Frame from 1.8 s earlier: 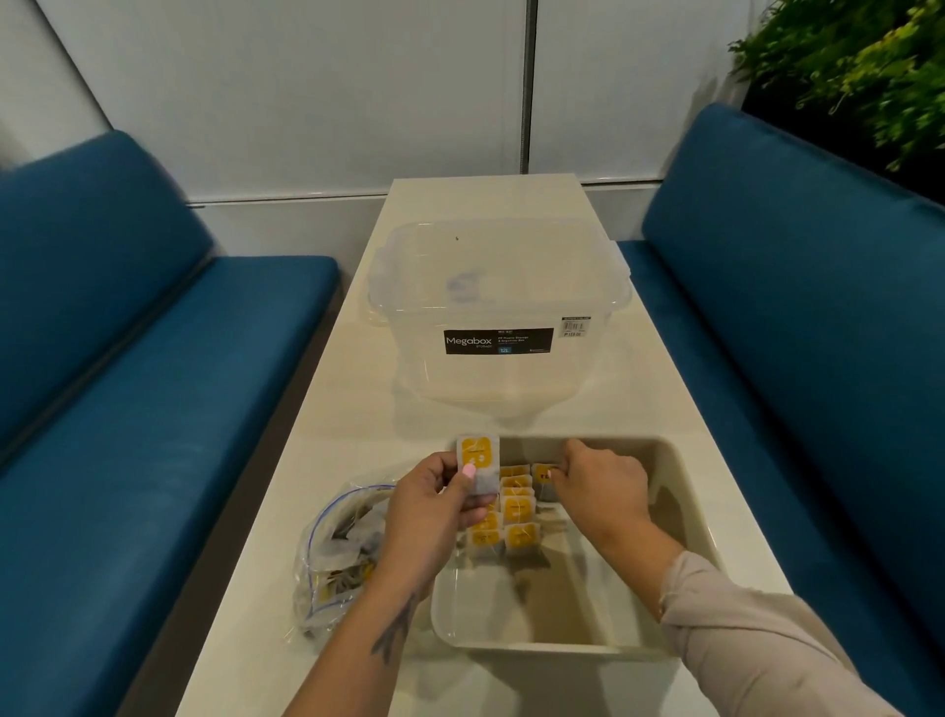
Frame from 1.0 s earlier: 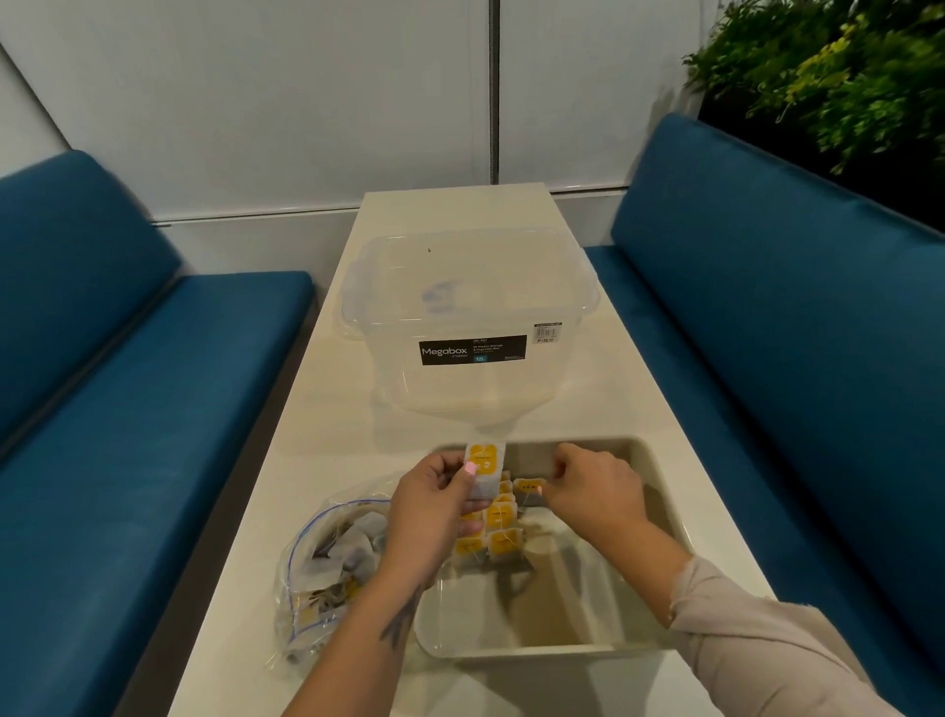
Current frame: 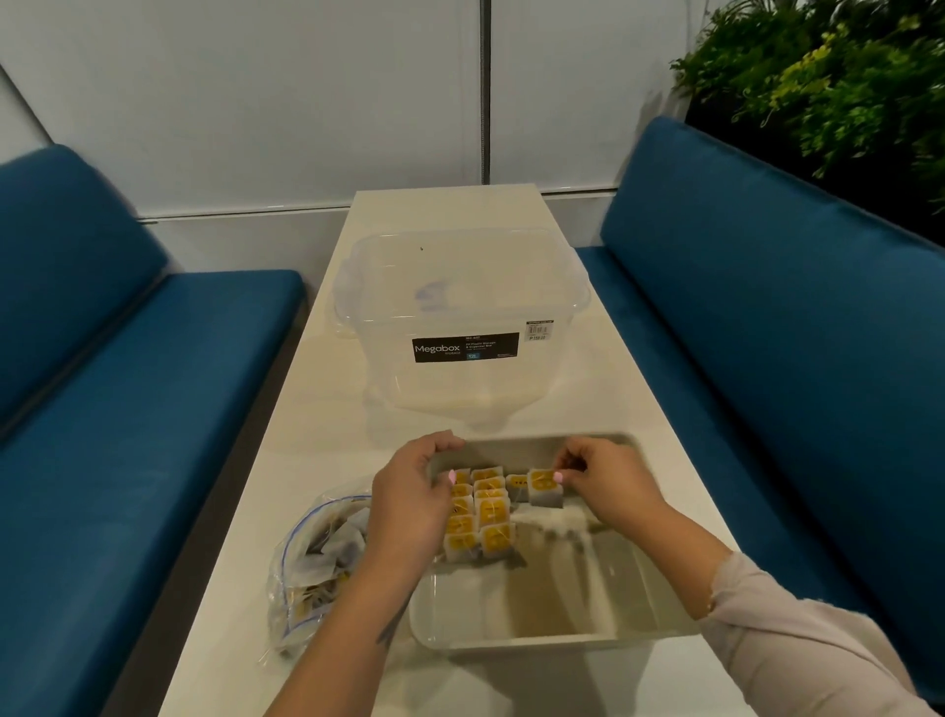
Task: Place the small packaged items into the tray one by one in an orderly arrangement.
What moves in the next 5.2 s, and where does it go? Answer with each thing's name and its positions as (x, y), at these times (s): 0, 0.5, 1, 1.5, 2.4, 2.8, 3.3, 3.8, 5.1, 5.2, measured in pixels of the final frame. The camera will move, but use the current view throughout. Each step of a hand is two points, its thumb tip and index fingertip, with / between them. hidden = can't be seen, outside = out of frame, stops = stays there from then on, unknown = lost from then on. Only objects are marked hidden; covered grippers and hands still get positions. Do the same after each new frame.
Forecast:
clear zip bag of tea bags: (317, 569) (317, 569) (317, 569) (317, 569) (317, 569) (317, 569) (310, 590) (291, 606) (315, 578) (315, 578)
yellow-tagged tea bag: (545, 488) (522, 493) stops
left hand: (448, 468)/(463, 437) (451, 480)/(469, 452) (448, 476)/(466, 448) (426, 473)/(443, 447) (408, 477)/(427, 454) (345, 473)/(358, 458) (297, 527)/(314, 499) (301, 525)/(315, 496) (344, 481)/(339, 461) (340, 475)/(349, 459)
right hand: (553, 474)/(557, 475) (532, 474)/(532, 475) (531, 481)/(540, 476) (533, 488)/(553, 481) (522, 499)/(546, 489) (546, 478)/(552, 464) (379, 500)/(369, 498) (331, 545)/(328, 538) (356, 439)/(356, 457) (372, 434)/(369, 442)

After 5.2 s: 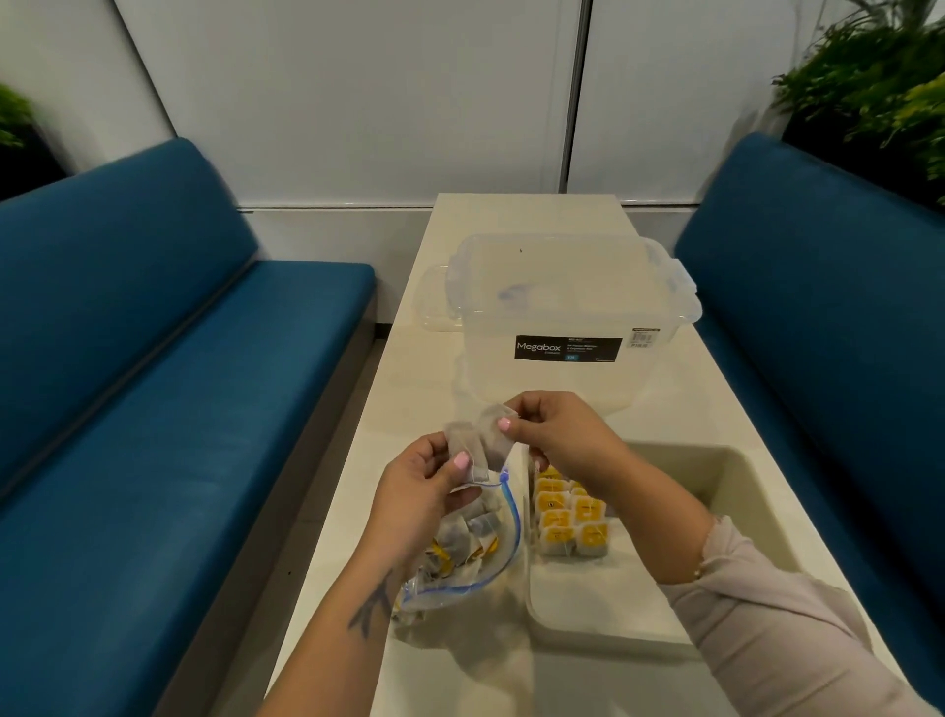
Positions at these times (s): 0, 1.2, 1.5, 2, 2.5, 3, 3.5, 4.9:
plain white tea bag: (496, 433) (636, 457) (625, 455) (625, 445) (672, 454) (653, 499) (647, 496) (654, 494)
yellow-tagged tea bag: (464, 448) (551, 456) (593, 450) (577, 450) (562, 441) (558, 448) (565, 450) (647, 459)
left hand: (466, 453)/(475, 439) (551, 457)/(555, 450) (597, 457)/(628, 464) (599, 459)/(593, 443) (557, 435)/(562, 430) (553, 444)/(560, 437) (558, 447)/(561, 436) (586, 467)/(585, 424)
right hand: (496, 418)/(492, 426) (632, 439)/(624, 425) (627, 430)/(619, 427) (644, 415)/(634, 431) (683, 436)/(669, 434) (670, 478)/(664, 480) (663, 475)/(660, 476) (666, 450)/(665, 450)

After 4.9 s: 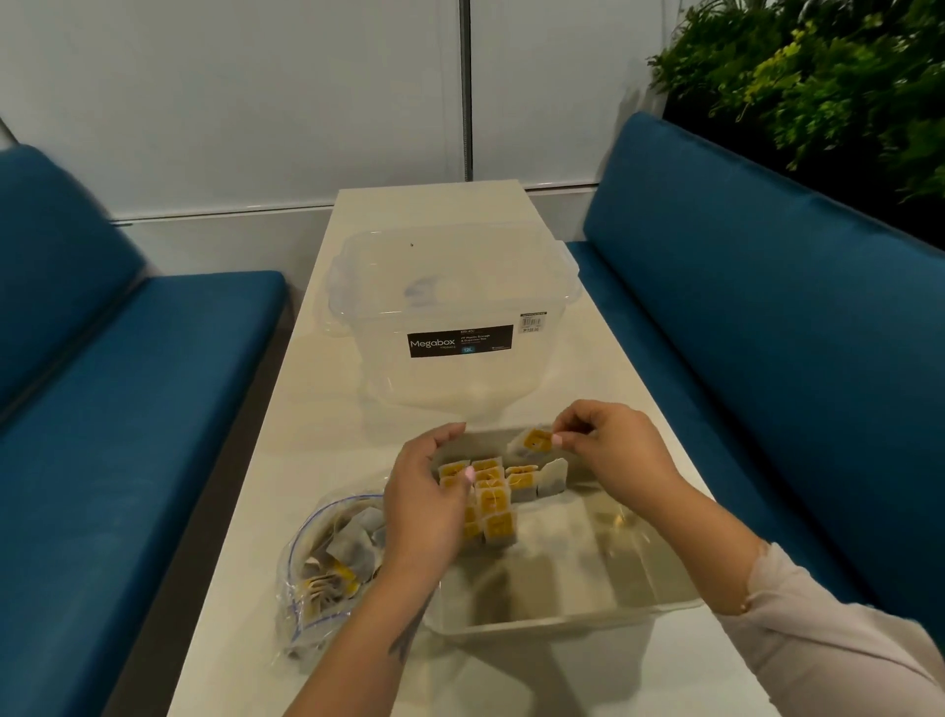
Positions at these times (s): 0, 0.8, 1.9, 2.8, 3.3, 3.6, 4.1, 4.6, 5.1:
clear zip bag of tea bags: (332, 574) (332, 574) (332, 574) (360, 567) (399, 560) stops
yellow-tagged tea bag: (533, 445) (521, 486) hidden (523, 489) stops
yellow-tagged tea bag: hidden hidden hidden hidden (327, 505) (336, 502) (351, 472) (445, 432) (533, 488)
plain white tea bag: hidden hidden hidden hidden (305, 495) (317, 487) (326, 466) (351, 466) (388, 460)
left hand: (474, 462)/(467, 419) (455, 498)/(459, 444) (318, 524)/(296, 493) (298, 524)/(293, 500) (277, 472)/(291, 466) (304, 477)/(352, 475) (315, 469)/(346, 460) (341, 465)/(362, 468) (380, 460)/(394, 466)
right hand: (551, 432)/(550, 433) (536, 470)/(533, 474) (411, 466)/(416, 456) (350, 539)/(348, 528) (357, 494)/(322, 491) (363, 488)/(327, 483) (359, 475)/(363, 447) (460, 417)/(454, 415) (544, 478)/(540, 478)

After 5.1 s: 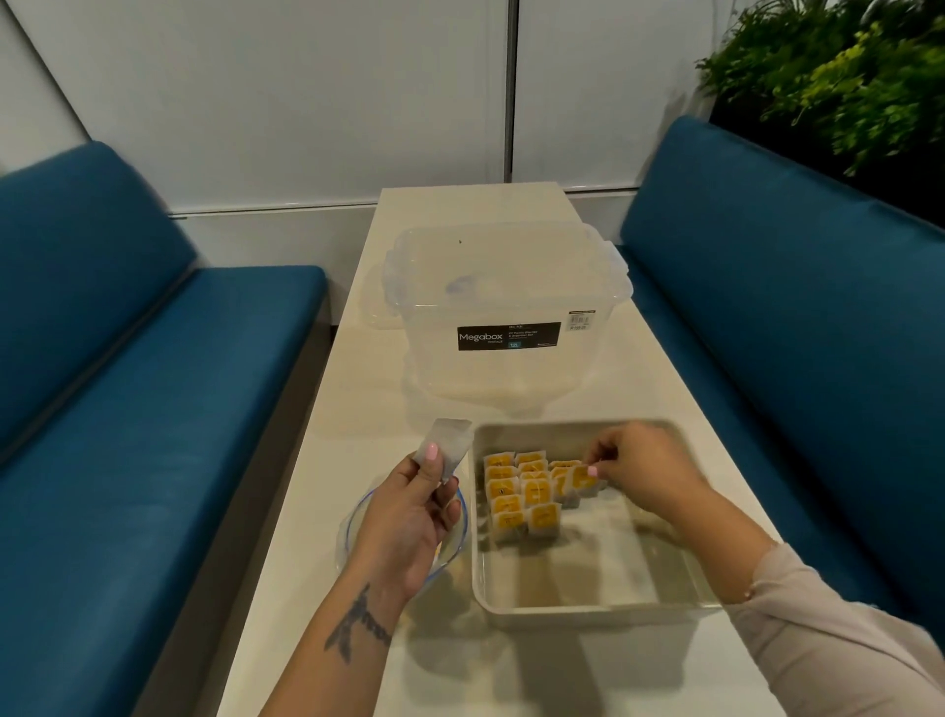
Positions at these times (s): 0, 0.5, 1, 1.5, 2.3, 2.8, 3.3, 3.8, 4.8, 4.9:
yellow-tagged tea bag: (582, 480) (570, 498) stops
plain white tea bag: (446, 444) (452, 446) (470, 444) (527, 452) (611, 472) (598, 477) stops
left hand: (439, 443)/(452, 450) (443, 444)/(457, 449) (462, 443)/(472, 449) (529, 461)/(526, 456) (536, 473)/(527, 438) (532, 480)/(520, 441) (531, 481)/(519, 444) (530, 482)/(517, 443) (375, 495)/(360, 461) (370, 504)/(352, 468)
right hand: (591, 472)/(587, 471) (574, 489)/(574, 488) (566, 463)/(588, 463) (532, 423)/(534, 449) (637, 459)/(628, 460) (611, 468)/(606, 465) (610, 470)/(616, 462) (612, 474)/(620, 463) (468, 465)/(473, 450) (449, 476)/(449, 465)

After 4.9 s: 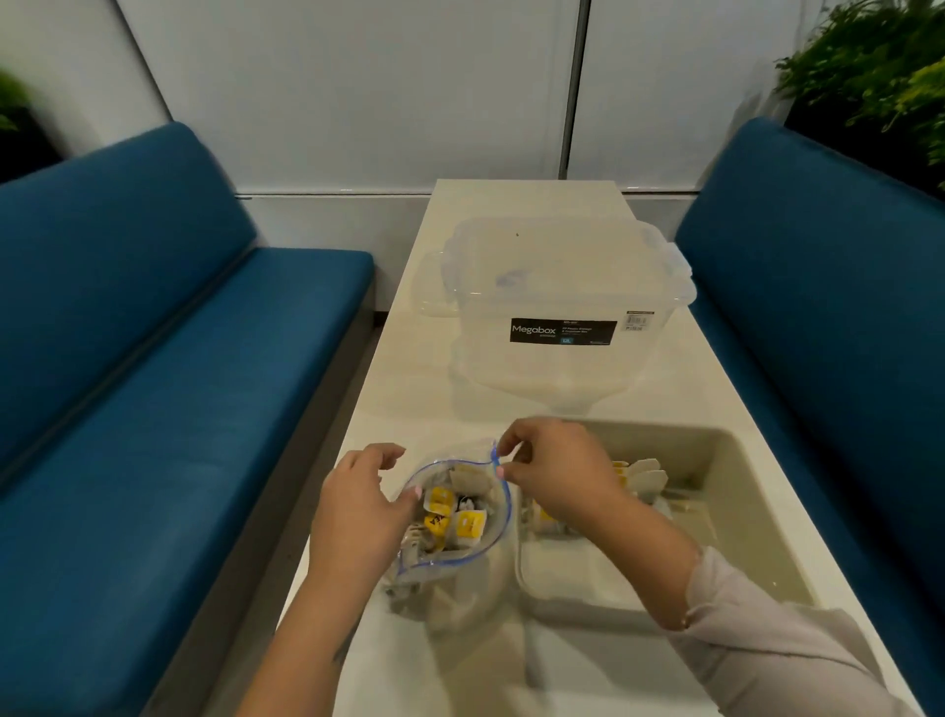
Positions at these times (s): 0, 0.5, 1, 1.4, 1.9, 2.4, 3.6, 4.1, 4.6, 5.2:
clear zip bag of tea bags: (450, 525) (424, 534) (414, 532) (412, 522) (449, 512) stops
yellow-tagged tea bag: hidden hidden hidden hidden (461, 476) (489, 451) (618, 440) (627, 436) (648, 489) (626, 511)
yellow-tagged tea bag: hidden hidden hidden hidden (436, 468) (456, 443) (570, 429) (574, 435) (536, 426) (546, 430)
left hand: (421, 479)/(405, 443) (396, 482)/(399, 483) (406, 477)/(410, 477) (397, 475)/(401, 471) (415, 483)/(422, 430) (446, 442)/(453, 415) (592, 436)/(604, 434) (614, 449)/(609, 425) (530, 422)/(551, 427) (544, 430)/(558, 436)
right hand: (498, 461)/(499, 450) (473, 506)/(465, 494) (440, 502)/(435, 496) (440, 487)/(435, 488) (448, 457)/(454, 460) (463, 425)/(466, 425) (615, 420)/(613, 416) (622, 430)/(623, 406) (648, 491)/(650, 484) (628, 510)/(637, 499)

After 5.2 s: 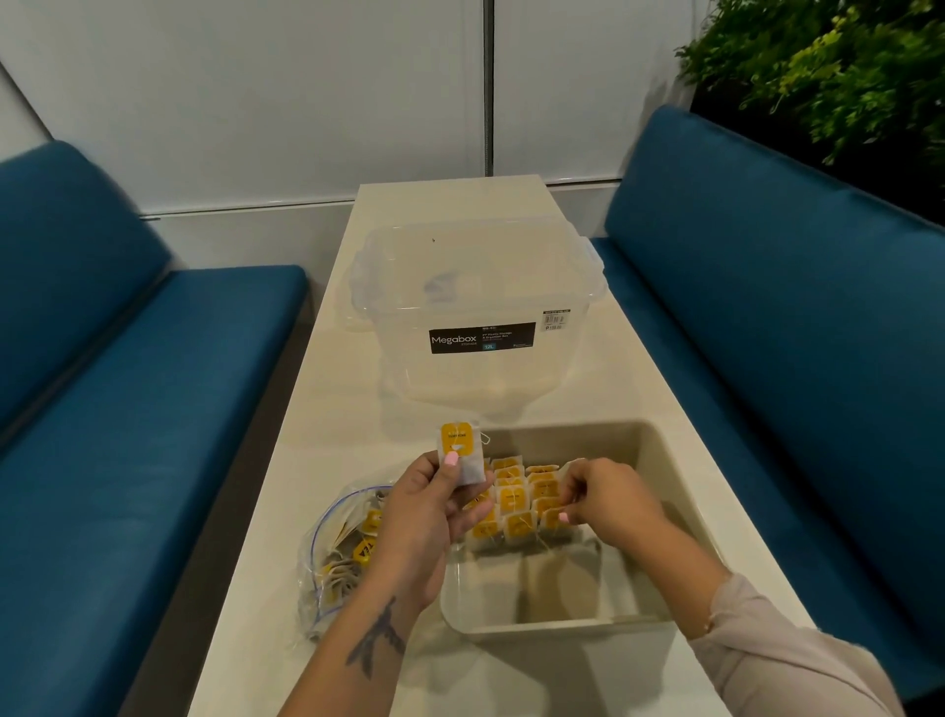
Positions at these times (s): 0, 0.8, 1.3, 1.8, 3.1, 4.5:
yellow-tagged tea bag: (461, 451) (500, 464) (503, 470) (485, 459) (502, 451) (592, 496)
left hand: (458, 452)/(474, 455) (489, 462)/(502, 460) (502, 471)/(512, 468) (482, 457)/(493, 465) (496, 455)/(510, 457) (483, 495)/(509, 452)
right hand: (560, 516)/(566, 504) (522, 427)/(526, 405) (514, 446)/(517, 443) (509, 493)/(517, 471) (496, 500)/(509, 484) (599, 471)/(594, 474)

